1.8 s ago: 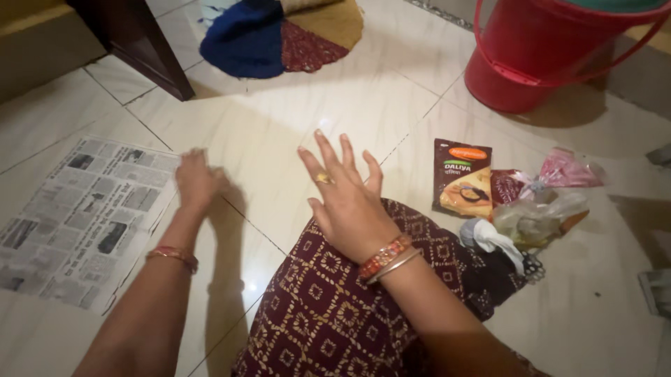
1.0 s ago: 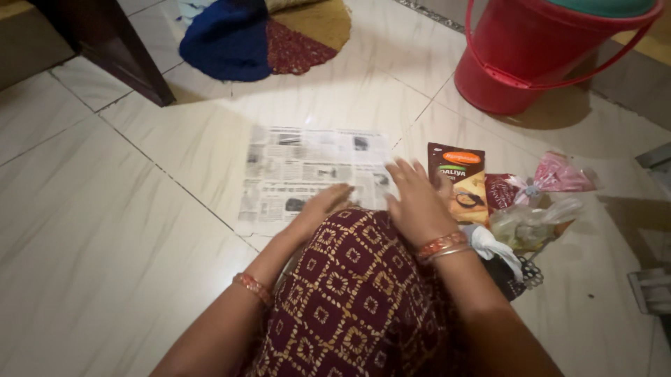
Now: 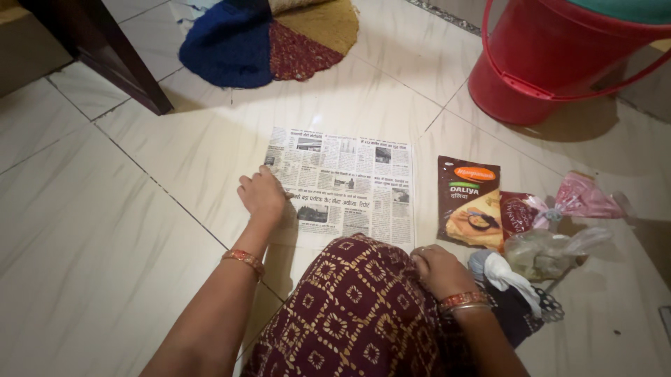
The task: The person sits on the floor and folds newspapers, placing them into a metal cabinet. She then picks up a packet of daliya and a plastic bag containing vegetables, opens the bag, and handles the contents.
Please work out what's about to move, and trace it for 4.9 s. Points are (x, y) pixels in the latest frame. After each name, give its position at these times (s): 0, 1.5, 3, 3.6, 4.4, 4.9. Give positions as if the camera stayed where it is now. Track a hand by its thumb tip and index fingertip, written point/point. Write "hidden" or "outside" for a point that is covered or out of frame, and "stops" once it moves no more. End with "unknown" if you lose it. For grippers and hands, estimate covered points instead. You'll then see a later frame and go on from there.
folded newspaper sheet: (341, 188) (374, 136) (467, 99) (440, 148) (588, 181) outside
left hand: (288, 193)/(267, 176) (341, 90)/(341, 93) (353, 107)/(348, 80) (382, 85)/(393, 100) (639, 141)/outside outside
right hand: (416, 257)/(414, 255) (451, 137)/(455, 124) outside (405, 224)/(405, 198) (575, 309)/(591, 279) outside

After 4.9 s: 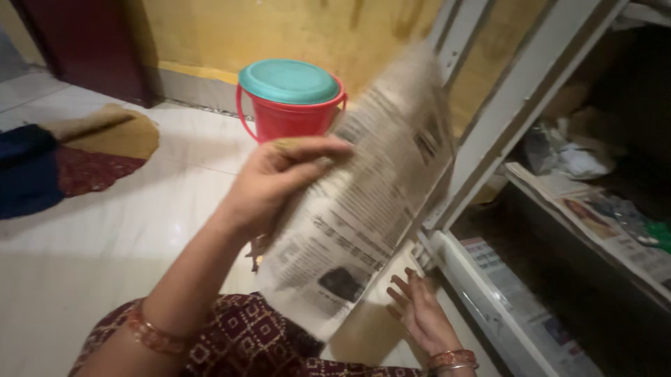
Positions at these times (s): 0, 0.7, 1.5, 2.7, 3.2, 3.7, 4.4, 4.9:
folded newspaper sheet: (362, 204) (399, 279) (445, 314) (517, 290) (530, 288) (541, 288) (543, 287) (463, 275)
left hand: (321, 169)/(340, 150) (337, 235)/(356, 203) (389, 248)/(398, 232) (478, 245)/(491, 222) (489, 238)/(490, 226) (486, 235)/(507, 230) (427, 194)/(429, 167) (415, 192)/(411, 186)
right hand: (415, 278)/(409, 272) (482, 330)/(485, 309) (539, 362)/(535, 345) (606, 335)/(606, 332) (578, 333)/(589, 341) (595, 338)/(615, 334) outside (521, 355)/(510, 338)

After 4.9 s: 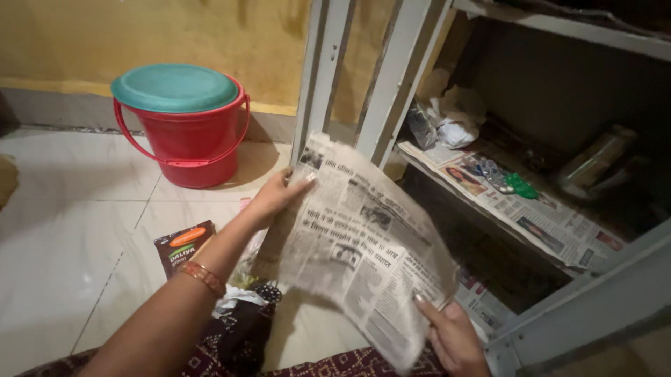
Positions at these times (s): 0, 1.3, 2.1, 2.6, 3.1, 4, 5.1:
folded newspaper sheet: (367, 246) (432, 260) (431, 270) (434, 272) (434, 273) (433, 272) (435, 278)
left hand: (311, 180)/(309, 174) (403, 193)/(408, 191) (404, 228)/(400, 215) (401, 243)/(389, 224) (409, 231)/(398, 228) (394, 236)/(385, 216) (392, 227)/(391, 224)
right hand: (421, 303)/(414, 291) (495, 272)/(491, 264) (474, 289)/(477, 293) (466, 297)/(470, 303) (440, 285)/(449, 289) (462, 291)/(476, 298) (473, 289)/(500, 298)

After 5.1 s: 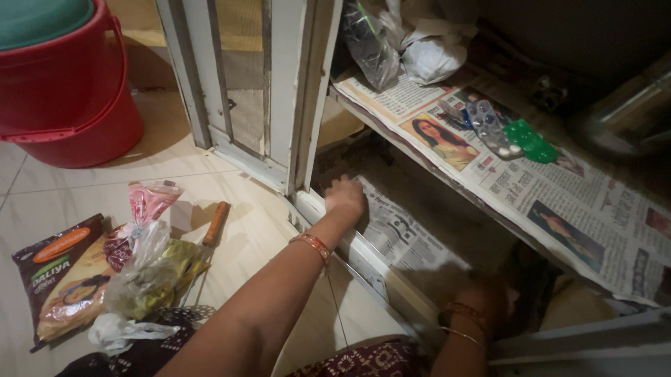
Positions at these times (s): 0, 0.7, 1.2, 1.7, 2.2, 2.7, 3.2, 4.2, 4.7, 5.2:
folded newspaper sheet: (414, 239) (411, 230) (431, 250) (398, 213) stops
brown and yellow daliya packet: (64, 279) (64, 279) (64, 279) (64, 279) (64, 279) (64, 279) (64, 279) (92, 266) (58, 279) outside
small knotted white plastic bag: (124, 331) (124, 331) (124, 331) (124, 331) (124, 331) (120, 317) (118, 322) (270, 293) (251, 324) (251, 324)
dark dotted cloth: (136, 354) (136, 354) (136, 354) (136, 354) (136, 354) (136, 354) (136, 354) (136, 354) (156, 366) (113, 321)
left hand: (354, 194)/(353, 190) (360, 203)/(363, 189) (375, 202)/(379, 193) (273, 295)/(276, 251) (77, 344)/(86, 312) (113, 326)/(108, 327) (129, 337)/(132, 331) (104, 294)/(94, 307) (70, 286)/(86, 294) outside
right hand: (458, 263)/(491, 271) (403, 269)/(438, 264) (384, 240)/(396, 224) (283, 292)/(273, 254) (180, 371)/(167, 329) (123, 372)/(95, 334) (125, 372)/(103, 346) (212, 314)/(207, 308) outside outside/(132, 335)

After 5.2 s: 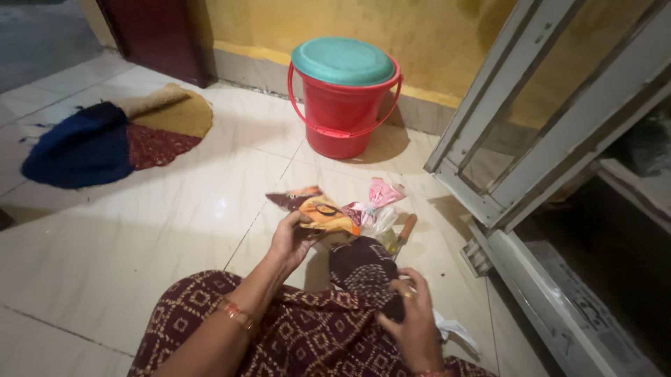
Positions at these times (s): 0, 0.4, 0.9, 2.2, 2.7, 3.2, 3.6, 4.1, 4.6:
brown and yellow daliya packet: (317, 212) (314, 203) (355, 232) (324, 204) (348, 216) (375, 226) (344, 239) (349, 251) (357, 266)
dark dotted cloth: (365, 272) (428, 278) (413, 250) (355, 279) (378, 278) (408, 253) (296, 290) (340, 225) (342, 192)
left hand: (306, 219)/(316, 206) (274, 192)/(314, 203) (306, 206)/(348, 211) (280, 187)/(318, 182) (309, 196)/(343, 198) (343, 214)/(367, 230) (318, 227)/(370, 212) (327, 218)/(360, 218) (351, 232)/(371, 240)
right hand: (377, 318)/(390, 287) (434, 296)/(457, 279) (413, 283)/(452, 258) (368, 312)/(360, 290) (393, 266)/(392, 252) (408, 293)/(420, 272) (317, 323)/(313, 312) (331, 289)/(333, 256) (343, 225)/(343, 201)

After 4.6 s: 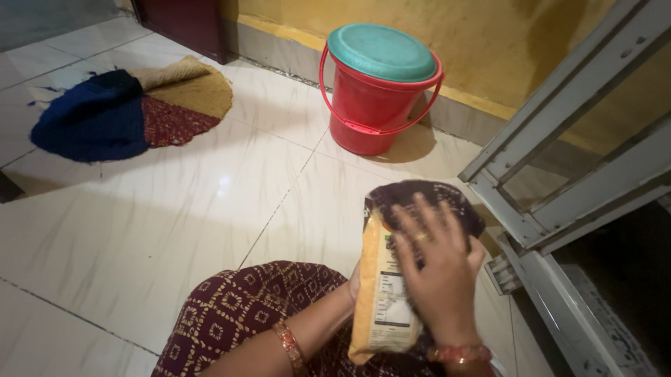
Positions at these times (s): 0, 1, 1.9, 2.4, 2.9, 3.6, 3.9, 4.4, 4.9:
brown and yellow daliya packet: (393, 278) (389, 264) (404, 305) (438, 323) (537, 342) (599, 299) (594, 274) (585, 274) (575, 286)
dark dotted cloth: (421, 209) (388, 325) stops
left hand: (388, 240)/(411, 252) (370, 223)/(412, 230) (389, 255)/(432, 262) (432, 273)/(432, 274) (509, 267)/(516, 256) (513, 304)/(529, 297) (493, 291)/(511, 291) (483, 281)/(503, 287) (488, 287)/(505, 291)
right hand: (397, 239)/(398, 211) (423, 291)/(431, 248) (418, 305)/(420, 265) (440, 315)/(457, 290) (594, 339)/(552, 314) (661, 304)/(633, 284) (646, 276)/(623, 259) (630, 267)/(607, 253) (624, 269)/(598, 261)

